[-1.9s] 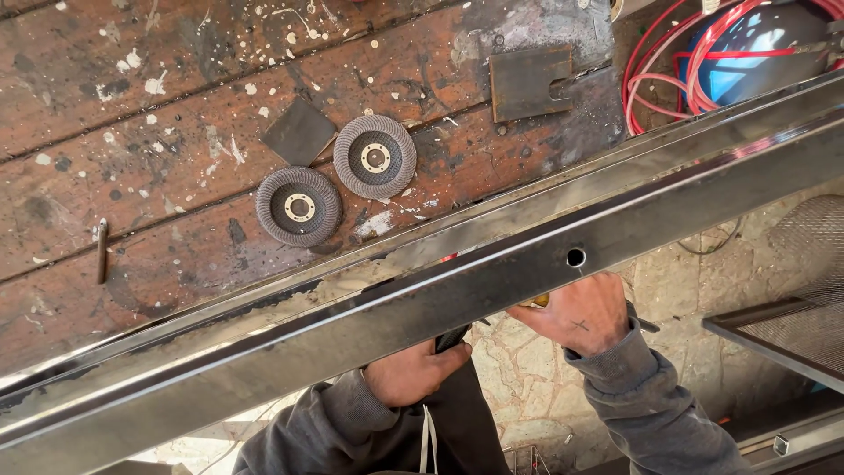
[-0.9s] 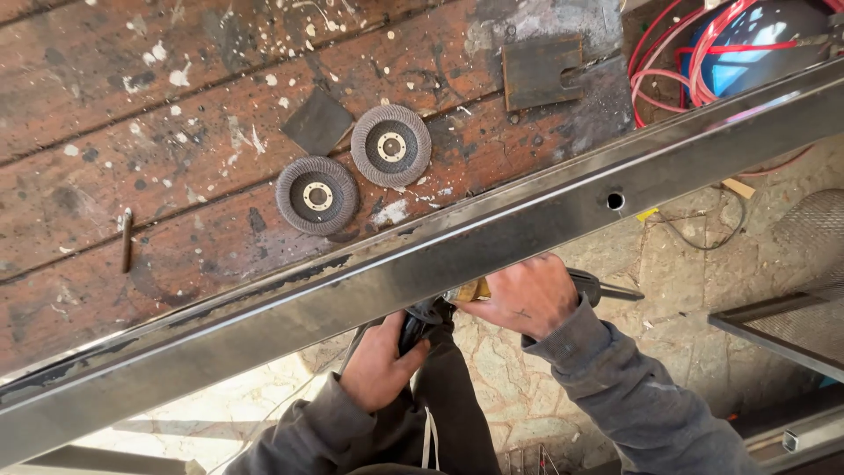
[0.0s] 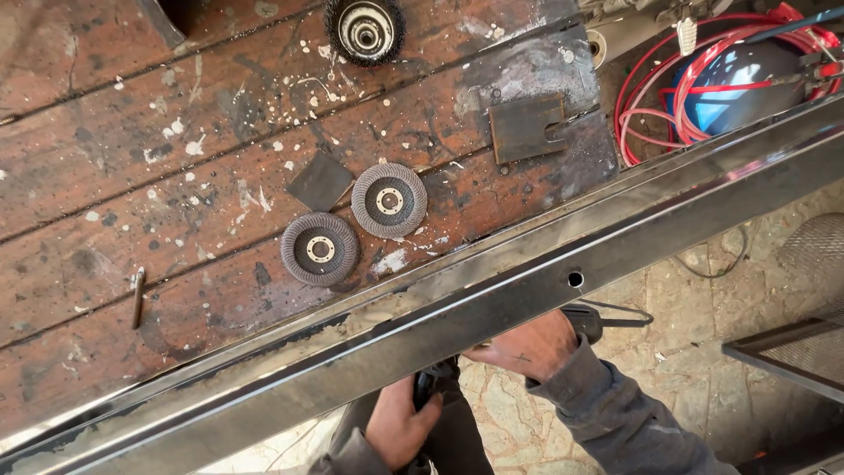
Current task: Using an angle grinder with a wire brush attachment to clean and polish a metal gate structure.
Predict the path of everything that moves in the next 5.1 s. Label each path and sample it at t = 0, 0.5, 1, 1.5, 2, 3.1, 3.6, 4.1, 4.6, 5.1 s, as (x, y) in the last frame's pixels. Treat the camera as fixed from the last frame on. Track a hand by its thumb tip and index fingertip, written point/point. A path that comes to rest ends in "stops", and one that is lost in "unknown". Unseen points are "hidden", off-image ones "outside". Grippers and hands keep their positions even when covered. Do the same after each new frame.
yellow angle grinder with red wire cup brush: (477, 347) (556, 379) (686, 456) outside (677, 472) (469, 366) (445, 378) (406, 361) (375, 347) (377, 343)
left hand: (437, 398)/(434, 371) (492, 454)/(486, 406) outside outside outside (434, 433)/(421, 413) (407, 445)/(398, 424) (341, 408)/(341, 386) (351, 385)/(347, 363) (345, 383)/(341, 364)
right hand: (465, 350)/(465, 318) (542, 409)/(582, 373) (657, 460)/(683, 445) outside/(681, 472) outside (459, 393)/(490, 355) (434, 405)/(466, 367) (358, 371)/(358, 335) (362, 352)/(380, 318) (355, 355)/(375, 317)

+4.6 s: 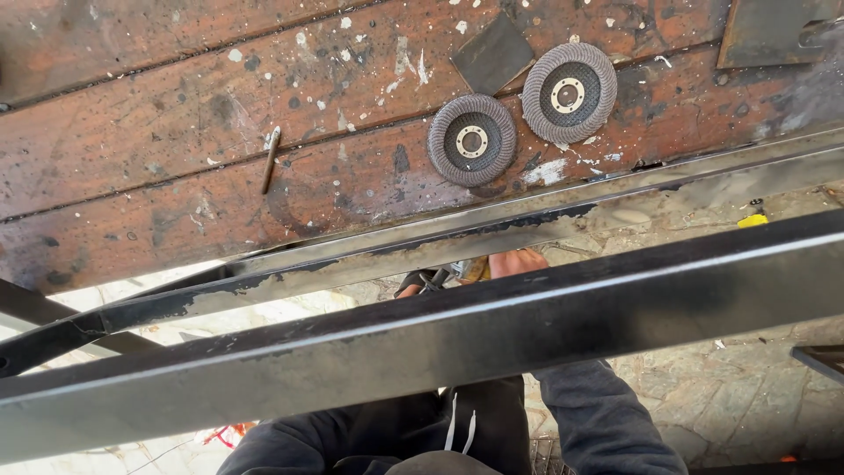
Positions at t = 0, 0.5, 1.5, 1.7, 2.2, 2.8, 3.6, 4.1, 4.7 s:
yellow angle grinder with red wire cup brush: (472, 270) (478, 267) (522, 299) (505, 295) (463, 284) (393, 241) (430, 226) (427, 229) (448, 228)
left hand: (434, 302)/(430, 281) (433, 300)/(427, 280) (402, 309)/(404, 289) (413, 312)/(416, 291) (431, 343)/(420, 331) (369, 284)/(357, 278) (396, 264)/(386, 251) (392, 264)/(384, 256) (408, 261)/(399, 254)
right hand: (472, 272)/(495, 241) (465, 274)/(491, 239) (450, 278)/(469, 238) (462, 286)/(477, 249) (461, 311)/(489, 278) (394, 261)/(417, 233) (426, 251)/(458, 229) (426, 252)/(458, 235) (441, 249)/(475, 234)

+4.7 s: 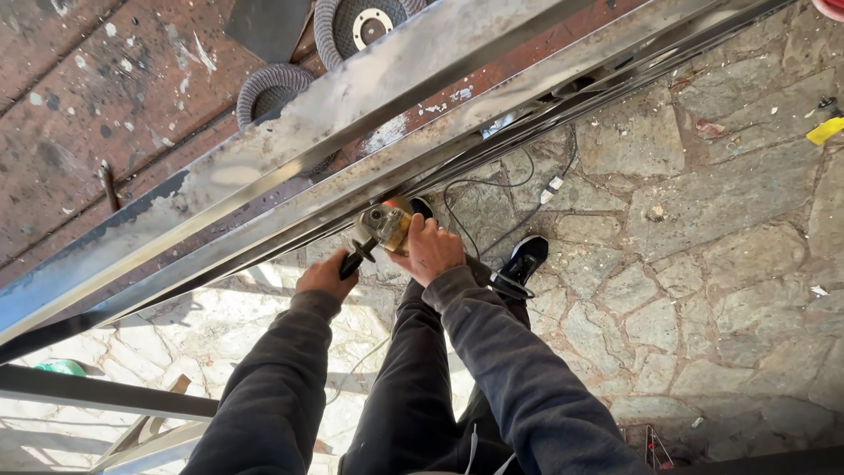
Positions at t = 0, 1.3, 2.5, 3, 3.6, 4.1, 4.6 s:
yellow angle grinder with red wire cup brush: (393, 228) (407, 237) (461, 203) (452, 205) (469, 201) (459, 209) (538, 198)
left hand: (357, 271)/(349, 266) (380, 286)/(367, 280) (436, 256)/(421, 250) (430, 259)/(415, 258) (445, 255)/(430, 251) (440, 263)/(422, 263) (511, 250)/(494, 244)
right hand: (387, 252)/(421, 228) (404, 264)/(435, 232) (462, 234)/(490, 194) (456, 233)/(486, 195) (470, 232)/(500, 195) (466, 231)/(493, 196) (542, 228)/(578, 187)

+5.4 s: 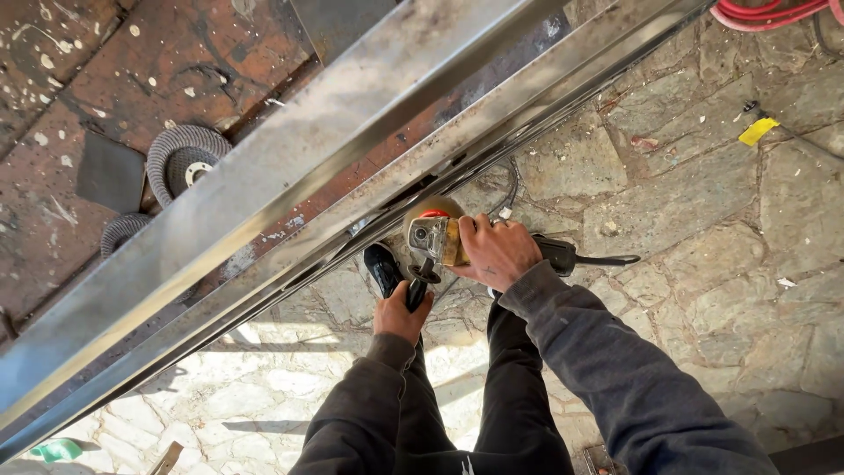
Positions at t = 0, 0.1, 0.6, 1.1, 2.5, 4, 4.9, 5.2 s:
yellow angle grinder with red wire cup brush: (444, 240) (442, 238) (431, 238) (429, 242) (462, 226) (480, 214) (506, 257) (478, 241)
left hand: (430, 294)/(418, 297) (431, 290)/(418, 288) (438, 287)/(430, 285) (438, 294)/(433, 288) (435, 290)/(420, 277) (432, 290)/(426, 260) (452, 331)/(453, 296) (449, 311)/(428, 297)
right hand: (454, 273)/(478, 225) (448, 266)/(471, 213) (443, 265)/(458, 211) (445, 266)/(457, 212) (462, 259)/(491, 210) (470, 243)/(491, 211) (496, 280)/(523, 254) (476, 267)/(501, 227)

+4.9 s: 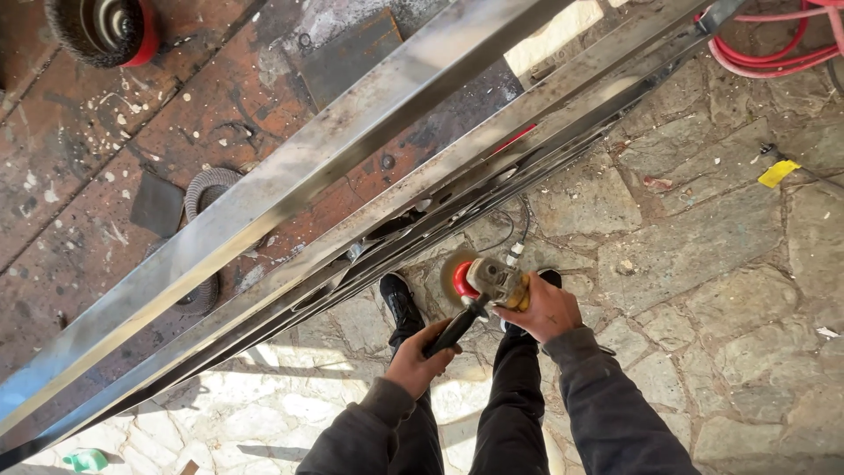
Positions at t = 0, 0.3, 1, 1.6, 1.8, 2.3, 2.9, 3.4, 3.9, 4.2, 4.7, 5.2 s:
yellow angle grinder with red wire cup brush: (505, 285) (480, 269) (471, 245) (466, 246) (463, 242) (460, 239) (463, 238) (481, 268) (508, 323) (521, 346) (507, 325) (492, 284)
left hand: (449, 353)/(452, 320) (450, 335)/(430, 321) (445, 302)/(429, 295) (459, 295)/(445, 288) (464, 288)/(453, 275) (465, 280)/(453, 267) (457, 286)/(444, 279) (484, 321)/(471, 316) (466, 402)/(450, 354) (484, 393)/(469, 387) (485, 376)/(476, 376) (474, 340)/(464, 343)
right hand: (497, 307)/(525, 283) (478, 293)/(503, 257) (475, 273)/(491, 226) (483, 270)/(484, 222) (486, 267)/(484, 220) (484, 234)/(478, 215) (485, 261)/(481, 216) (500, 252)/(498, 234) (513, 351)/(535, 306) (519, 370)/(548, 326) (509, 345)/(531, 303) (496, 313)/(506, 267)

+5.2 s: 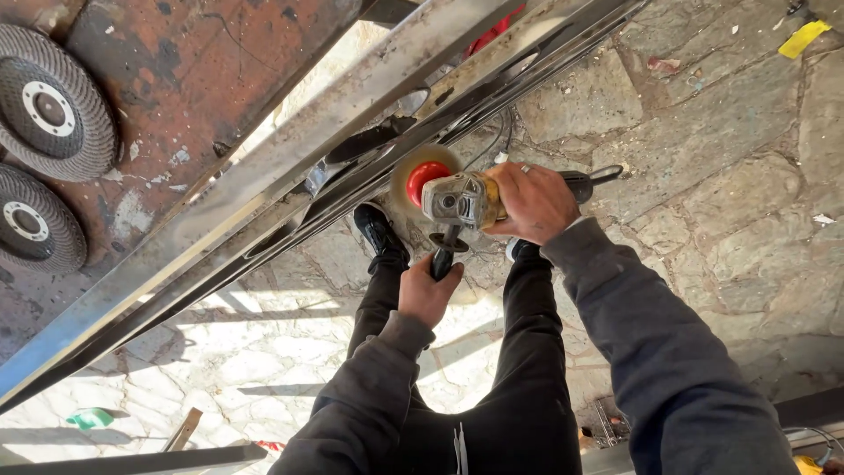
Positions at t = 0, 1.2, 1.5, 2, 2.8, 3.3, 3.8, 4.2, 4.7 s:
yellow angle grinder with red wire cup brush: (477, 201) (475, 169) (473, 169) (494, 206) (539, 146) (539, 153) (553, 142) (636, 178) (764, 216)
left hand: (460, 267)/(449, 272) (461, 236)/(450, 240) (459, 236)/(448, 242) (477, 272)/(465, 277) (533, 223)/(527, 228) (540, 232)/(533, 236) (549, 222)/(538, 231) (599, 251)/(578, 251) (591, 278)/(580, 265)
right hand: (484, 234)/(493, 178) (482, 203)/(487, 145) (479, 197)/(485, 141) (501, 237)/(514, 184) (547, 180)/(557, 115) (548, 188)/(561, 127) (559, 179)/(574, 113) (627, 216)/(663, 167) (724, 238)/(760, 219)

